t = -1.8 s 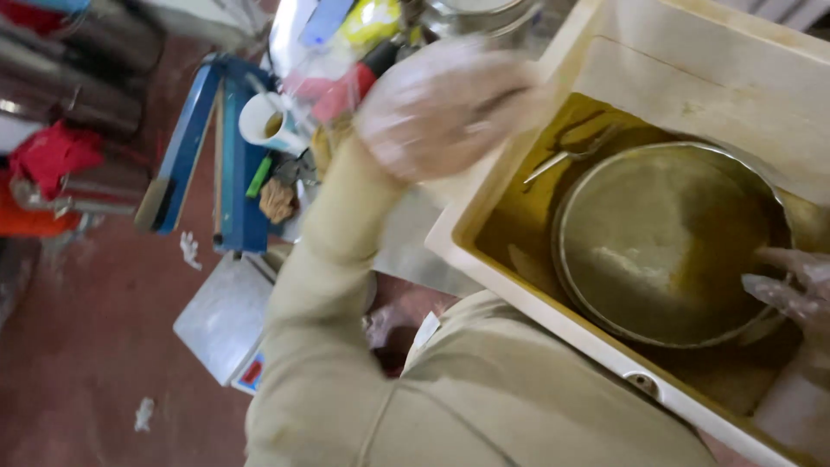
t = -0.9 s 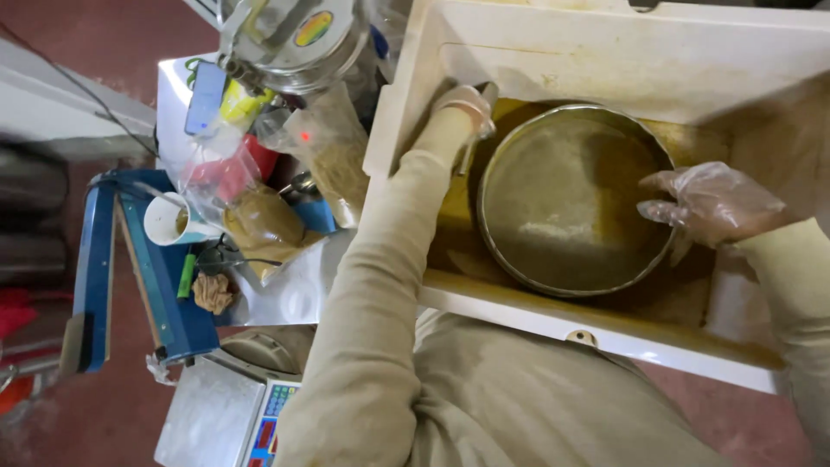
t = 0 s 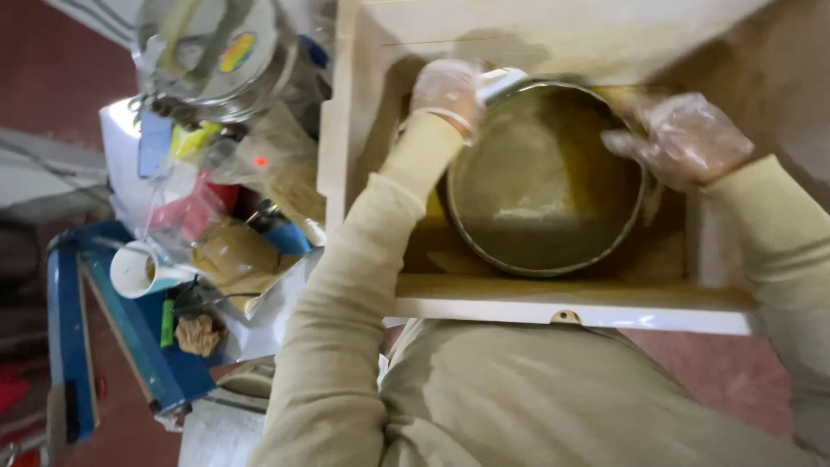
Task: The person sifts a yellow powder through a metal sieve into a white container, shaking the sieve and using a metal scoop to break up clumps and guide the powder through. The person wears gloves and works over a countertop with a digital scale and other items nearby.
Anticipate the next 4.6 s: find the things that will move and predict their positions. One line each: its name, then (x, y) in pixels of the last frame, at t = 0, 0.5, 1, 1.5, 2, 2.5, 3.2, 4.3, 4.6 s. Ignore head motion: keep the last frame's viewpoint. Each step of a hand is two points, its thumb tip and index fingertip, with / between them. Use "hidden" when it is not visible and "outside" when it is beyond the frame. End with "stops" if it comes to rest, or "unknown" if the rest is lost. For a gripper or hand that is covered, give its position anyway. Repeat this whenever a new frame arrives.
small metal scoop: (497, 84) (581, 130) (535, 120) (577, 208) (590, 169) (562, 187) (536, 150) (561, 134) (576, 167)
left hand: (469, 97)/(472, 94) (579, 152)/(545, 91) (525, 166)/(515, 147) (577, 235)/(545, 212) (561, 186)/(559, 197) (532, 187)/(523, 197) (508, 177)/(500, 176) (529, 147)/(525, 140) (553, 177)/(546, 170)
right hand: (609, 142)/(613, 108) (598, 148)/(593, 130) (623, 132)/(636, 98) (642, 145)/(652, 131) (639, 145)/(652, 129) (636, 151)/(646, 140) (637, 161)/(649, 145) (637, 173)/(649, 148) (634, 173)/(645, 146)

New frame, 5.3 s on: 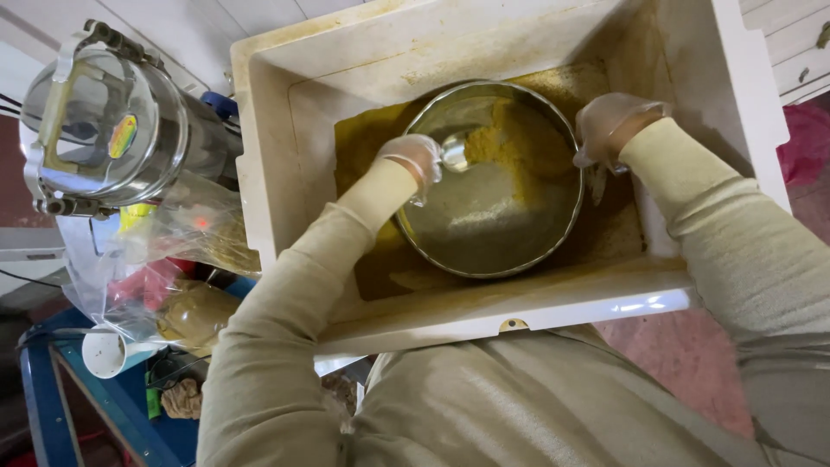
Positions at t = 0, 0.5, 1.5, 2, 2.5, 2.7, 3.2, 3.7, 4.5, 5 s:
round metal sieve: (488, 179) (489, 179) (495, 174) (489, 167) (489, 168) (490, 169) (484, 178) (500, 170) (504, 157) (492, 170)
small metal scoop: (456, 153) (533, 184) (446, 179) (461, 169) (472, 167) (473, 163) (449, 109) (439, 137) (449, 101) (443, 117)
left hand: (437, 189)/(436, 176) (496, 202)/(494, 198) (411, 178)/(408, 173) (418, 167)/(416, 176) (416, 169)/(427, 173) (429, 162)/(429, 188) (401, 144)/(402, 146) (408, 177)/(409, 169) (388, 137)/(399, 134) (394, 167)/(402, 159)
right hand: (574, 160)/(595, 155) (573, 162)/(593, 157) (558, 147)/(587, 132) (561, 128)/(566, 110) (562, 131)/(575, 115) (564, 132)/(574, 118) (571, 133)/(579, 121) (574, 130)/(575, 103) (586, 129)/(576, 117) (560, 138)/(548, 110)

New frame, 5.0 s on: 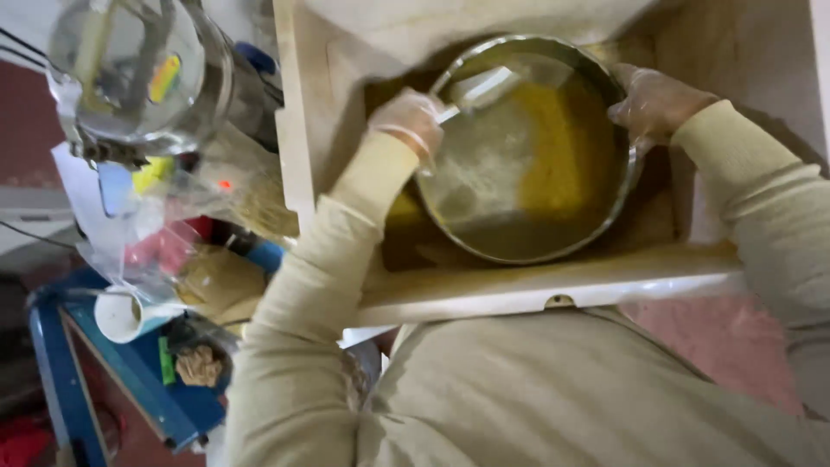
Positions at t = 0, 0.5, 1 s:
round metal sieve: (528, 149) (548, 157) (544, 153)
small metal scoop: (480, 91) (506, 117) (549, 106)
left hand: (425, 142)/(432, 134) (493, 133)/(458, 148) (496, 165)/(499, 127)
right hand: (605, 119)/(593, 89) (623, 111)/(616, 79) (631, 108)/(621, 71)

